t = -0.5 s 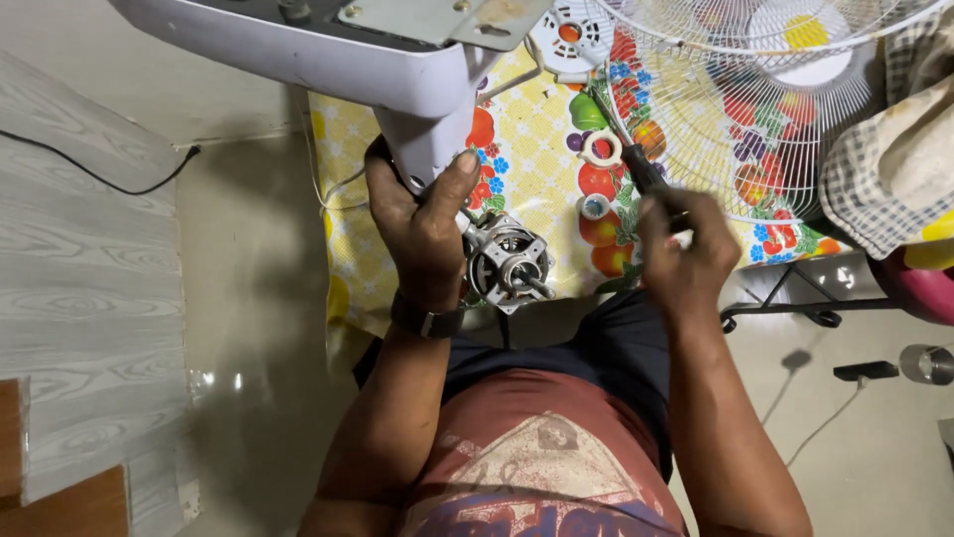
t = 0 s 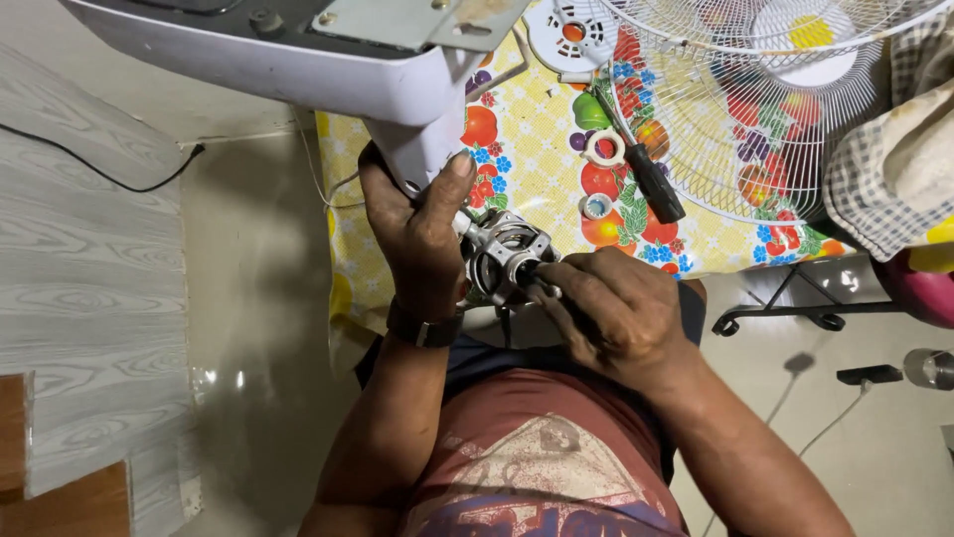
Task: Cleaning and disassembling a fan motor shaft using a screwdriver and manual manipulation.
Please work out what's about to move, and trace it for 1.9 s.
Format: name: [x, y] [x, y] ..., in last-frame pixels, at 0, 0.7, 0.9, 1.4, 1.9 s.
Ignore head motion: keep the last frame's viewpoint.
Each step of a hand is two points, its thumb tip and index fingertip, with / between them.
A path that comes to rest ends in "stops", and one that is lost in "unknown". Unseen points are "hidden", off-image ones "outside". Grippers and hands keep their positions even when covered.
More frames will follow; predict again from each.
white fan body with exposed motor: [416, 140] [410, 148] [413, 146] [404, 162] [411, 168]
left hand: [473, 161]/[411, 125] [464, 158]/[397, 129] [468, 155]/[398, 126] [460, 164]/[376, 125] [459, 174]/[386, 126]
right hand: [543, 290]/[543, 275] [550, 277]/[551, 266] [567, 270]/[549, 263] [552, 280]/[575, 274] [552, 289]/[578, 260]

